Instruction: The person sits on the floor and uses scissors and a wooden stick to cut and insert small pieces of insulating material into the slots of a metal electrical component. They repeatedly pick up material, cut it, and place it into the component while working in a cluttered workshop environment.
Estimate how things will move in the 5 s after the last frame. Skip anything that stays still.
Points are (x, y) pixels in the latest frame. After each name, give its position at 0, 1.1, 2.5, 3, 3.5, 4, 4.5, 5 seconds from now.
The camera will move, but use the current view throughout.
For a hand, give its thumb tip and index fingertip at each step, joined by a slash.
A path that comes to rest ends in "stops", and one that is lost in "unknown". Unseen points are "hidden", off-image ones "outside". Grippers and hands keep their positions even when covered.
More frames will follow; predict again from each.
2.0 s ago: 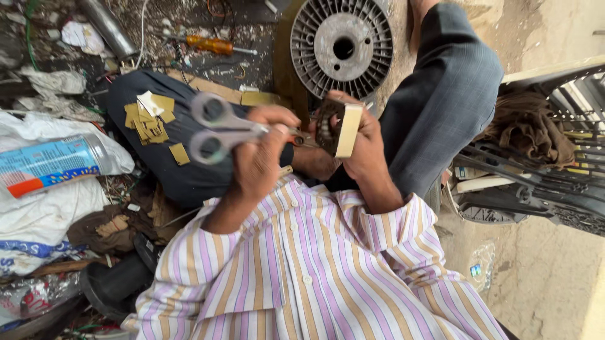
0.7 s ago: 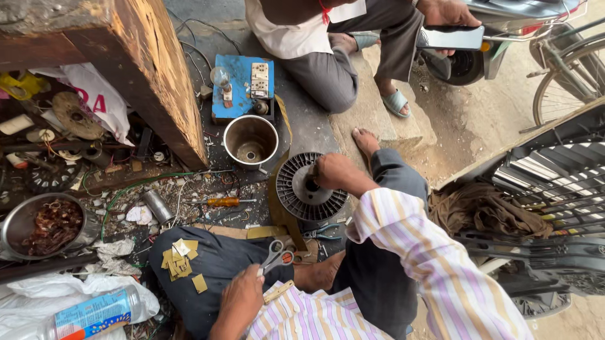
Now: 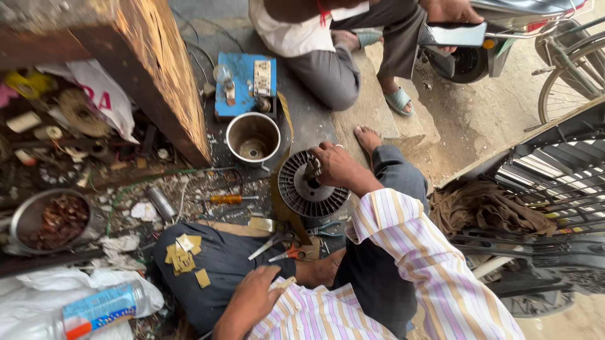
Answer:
grey-handled scissors: (271, 243) (271, 243) (271, 243) (271, 243) (271, 243) (276, 236) (267, 210) (268, 244)
small yellow insulation paper piece: hidden hidden hidden hidden hidden hidden (223, 241) (236, 239)
left hand: (280, 291)/(275, 268) (198, 286)/(185, 269) (177, 262)/(172, 253) (200, 238)/(198, 243) (207, 240)/(201, 240) (206, 240)/(200, 241) (222, 240)/(218, 230) (236, 235)/(230, 230)
right hand: (321, 180)/(311, 149) (292, 287)/(293, 263) (296, 278)/(287, 259) (295, 277)/(285, 259) (296, 272)/(283, 265) (292, 242)/(279, 235) (270, 224)/(269, 224) (280, 274)/(262, 250)

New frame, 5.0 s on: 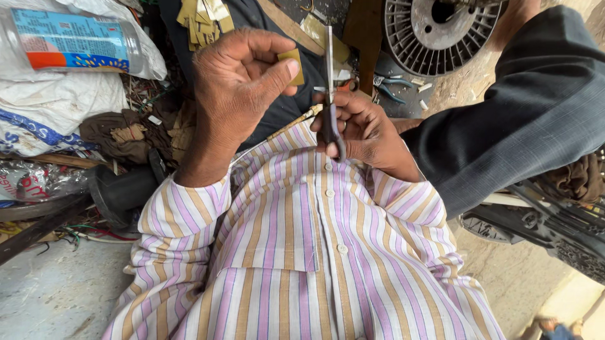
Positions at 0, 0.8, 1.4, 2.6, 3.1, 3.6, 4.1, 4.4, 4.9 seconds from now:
grey-handled scissors: (330, 99) (314, 113) (314, 123) (336, 62) stops
small yellow insulation paper piece: (291, 67) (301, 65) (303, 78) (319, 90) (339, 96) (330, 92) (329, 104) (329, 96) (329, 98)
left hand: (294, 60)/(289, 44) (300, 52)/(270, 1) (303, 73)/(281, 36) (316, 86)/(317, 74) (331, 93)/(342, 78) (324, 90)/(323, 81) (327, 95)/(330, 91) (324, 91)/(327, 81) (324, 84)/(323, 78)
right hand: (326, 152)/(315, 99) (315, 169)/(302, 109) (312, 168)/(302, 112) (340, 101)/(342, 86) (345, 96)/(337, 93) (345, 96)/(340, 89) (341, 98)/(335, 95) (345, 95)/(339, 92) (349, 91)/(341, 94)

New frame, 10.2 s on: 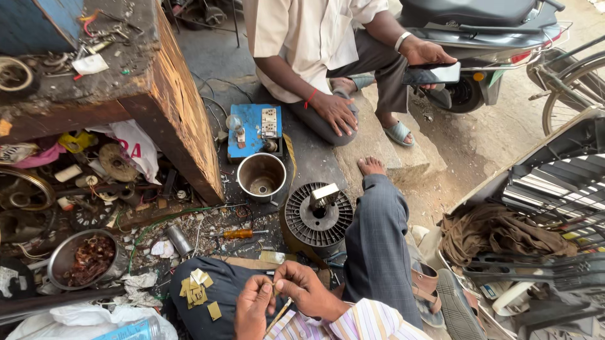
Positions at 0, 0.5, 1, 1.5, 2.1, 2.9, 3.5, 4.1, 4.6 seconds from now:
square slotted metal stator core: (324, 195) (324, 195) (324, 195) (324, 195) (324, 195) (324, 195) (324, 195) (314, 267) (304, 273)
small yellow insulation paper piece: (274, 286) (275, 289) (276, 289) (275, 288) (284, 295) (281, 298) (278, 300) (281, 285) (291, 282)
left hand: (270, 282)/(272, 284) (268, 292)/(264, 286) (269, 293)/(267, 286) (270, 291)/(268, 288) (279, 306)/(278, 297) (281, 303)/(277, 289) (278, 307)/(274, 298) (280, 289)/(273, 280) (287, 284)/(283, 278)
right hand: (277, 284)/(277, 284) (283, 283)/(282, 283) (282, 287)/(282, 281) (281, 288)/(282, 284) (288, 291)/(289, 287) (287, 298)/(280, 293) (306, 216)/(335, 185) (322, 276)/(308, 243) (309, 298)/(302, 253)

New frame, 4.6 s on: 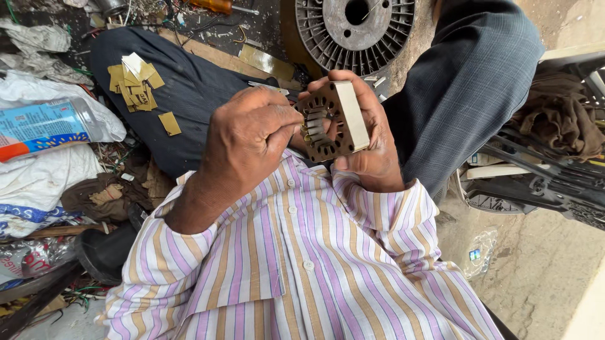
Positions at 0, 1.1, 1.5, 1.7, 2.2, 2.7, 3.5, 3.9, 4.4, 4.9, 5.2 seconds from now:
square slotted metal stator core: (333, 120) (325, 114) (329, 113) (331, 117) (326, 120) (328, 116) (327, 115) (330, 117) (331, 106) (301, 99) (301, 100)
small yellow insulation paper piece: (304, 123) (295, 118) (292, 116) (297, 122) (295, 116) (297, 118) (299, 120) (300, 121) hidden hidden hidden
left hand: (297, 123)/(295, 114) (295, 113)/(292, 117) (298, 128)/(291, 106) (294, 130)/(290, 110) (283, 125)/(289, 116) (294, 130)/(300, 112) (294, 121)/(293, 114) (295, 120)/(293, 112) (295, 120)/(296, 95) (295, 147)/(287, 106) (298, 150)/(291, 108)
right hand: (336, 168)/(336, 80) (323, 158)/(324, 72) (327, 160)/(330, 72) (331, 158)/(332, 71) (327, 161)/(328, 77) (330, 155)/(326, 73) (332, 153)/(326, 67) (335, 148)/(328, 69) (336, 139)/(335, 63) (321, 111)/(321, 65) (315, 112)/(325, 71)

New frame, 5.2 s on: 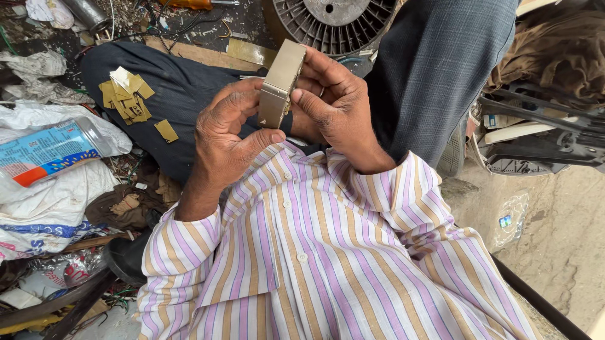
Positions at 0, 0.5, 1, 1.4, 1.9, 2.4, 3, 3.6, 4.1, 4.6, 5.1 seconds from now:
square slotted metal stator core: (281, 84) (282, 87) (308, 90) (309, 89) (352, 62) (362, 83) (339, 91) (333, 93) (326, 106) (326, 94) (328, 85)
long cream-handled screwdriver: (256, 118) (256, 118) (256, 118) (256, 118) (256, 118) (233, 110) (129, 94) (167, 104) (186, 144) (162, 116) (108, 165)
left hand: (282, 137)/(269, 94) (287, 138)/(271, 99) (305, 139)/(264, 93) (308, 137)/(271, 97) (237, 117)/(226, 105) (219, 159)/(219, 154) (215, 95)/(190, 87) (271, 94)/(255, 88) (291, 101)/(282, 101) (285, 98)/(278, 94) (227, 103)/(224, 91)
right hand: (297, 95)/(302, 50) (299, 98)/(303, 50) (306, 86)/(307, 44) (305, 86)/(303, 48) (345, 62)/(353, 25) (348, 78)/(356, 37) (333, 83)/(336, 51) (327, 86)/(327, 55) (320, 91)/(318, 68) (324, 88)/(324, 66) (328, 76)/(328, 57)

